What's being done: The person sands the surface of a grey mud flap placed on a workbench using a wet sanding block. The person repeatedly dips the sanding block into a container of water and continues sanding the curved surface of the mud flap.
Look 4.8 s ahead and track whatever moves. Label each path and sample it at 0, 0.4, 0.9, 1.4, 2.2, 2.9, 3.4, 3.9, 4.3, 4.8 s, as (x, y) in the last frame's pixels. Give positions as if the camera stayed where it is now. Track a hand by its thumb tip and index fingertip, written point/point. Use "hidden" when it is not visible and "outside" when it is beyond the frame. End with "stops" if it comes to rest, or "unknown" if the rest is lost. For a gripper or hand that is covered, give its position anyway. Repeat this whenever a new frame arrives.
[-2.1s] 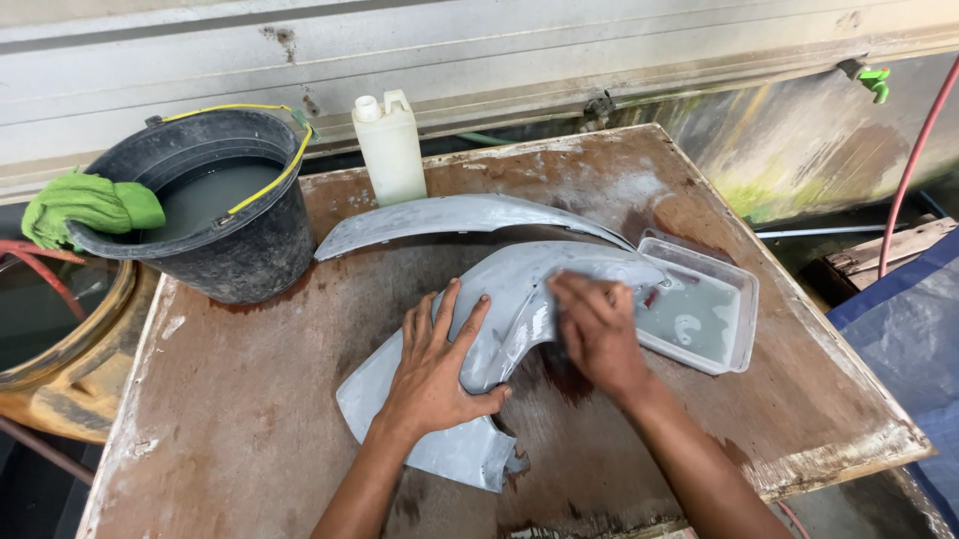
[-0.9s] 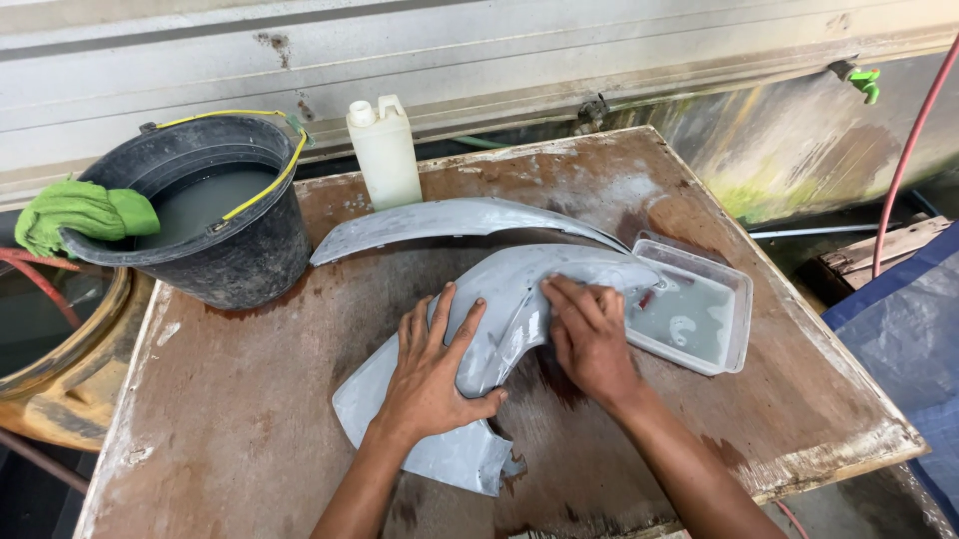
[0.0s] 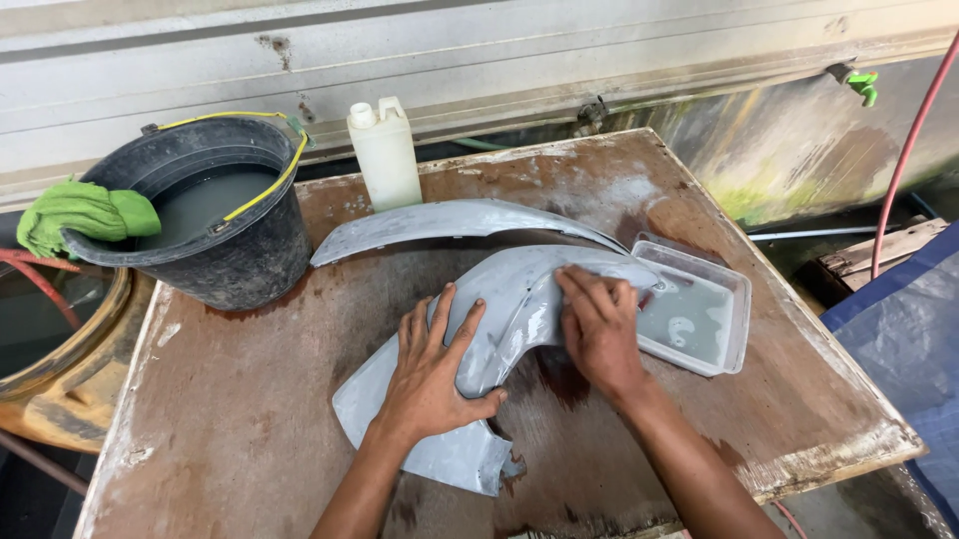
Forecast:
small wet sanding block: (574, 281) (559, 293) (575, 282) (569, 294) (550, 328) (576, 292) (542, 341) (555, 326) (560, 315) (567, 302)
right hand: (568, 299)/(553, 275) (560, 314)/(542, 291) (575, 302)/(557, 279) (567, 311)/(547, 291) (553, 350)/(530, 332) (575, 312)/(557, 287) (549, 362)/(525, 344) (559, 344)/(540, 326) (565, 338)/(544, 316) (567, 324)/(545, 299)

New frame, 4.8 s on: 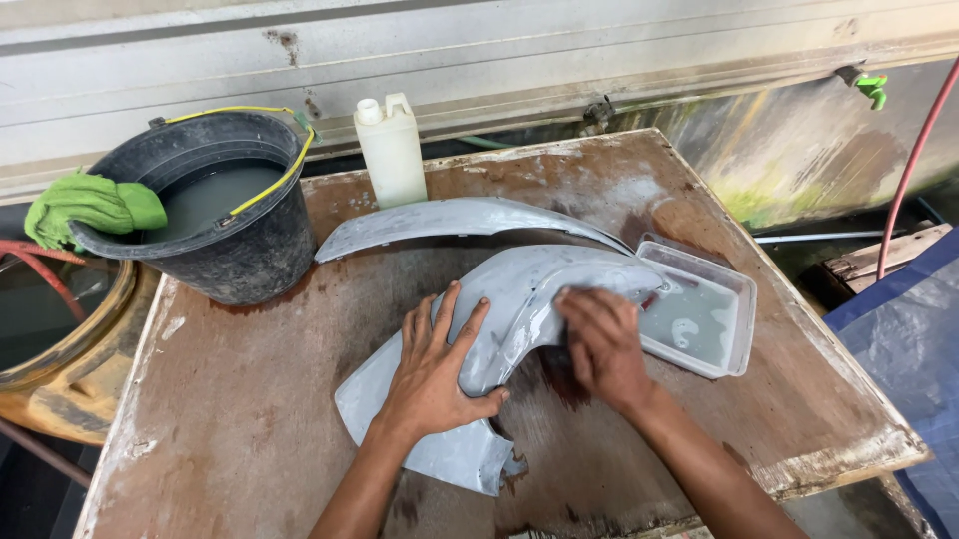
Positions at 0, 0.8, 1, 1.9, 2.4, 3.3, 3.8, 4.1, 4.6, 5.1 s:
small wet sanding block: (571, 301) (564, 311) (565, 308) (563, 310) (562, 308) (563, 307) (548, 330) (569, 302) (547, 323) (568, 303)
right hand: (570, 323)/(549, 299) (567, 338)/(547, 316) (566, 337)/(545, 317) (565, 336)/(546, 312) (565, 332)/(545, 312) (575, 331)/(544, 309) (564, 356)/(532, 343) (575, 328)/(551, 307) (563, 350)/(535, 335) (575, 331)/(550, 311)

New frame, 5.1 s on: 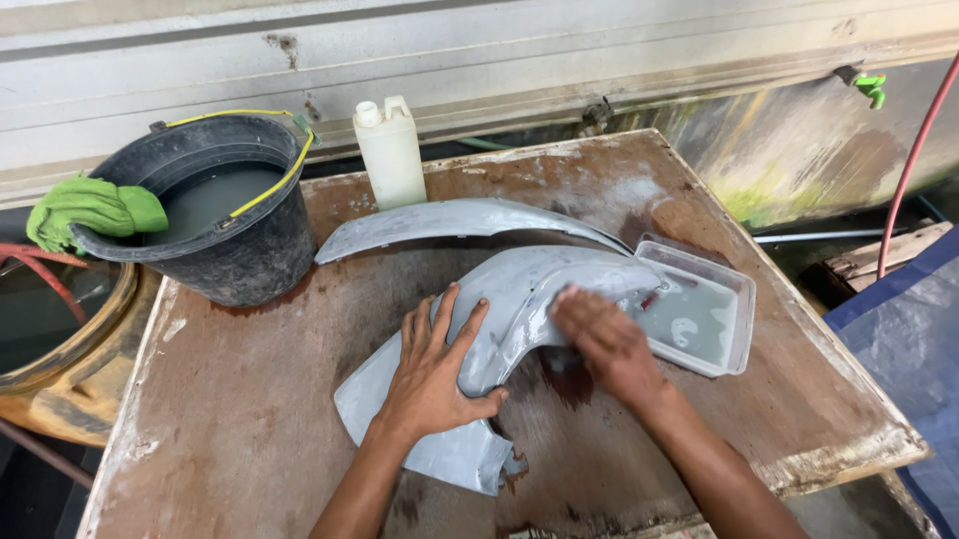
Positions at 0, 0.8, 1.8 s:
small wet sanding block: (566, 302) (579, 302) (555, 321)
right hand: (574, 330)/(548, 310) (575, 318)/(563, 304) (559, 345)/(541, 331)

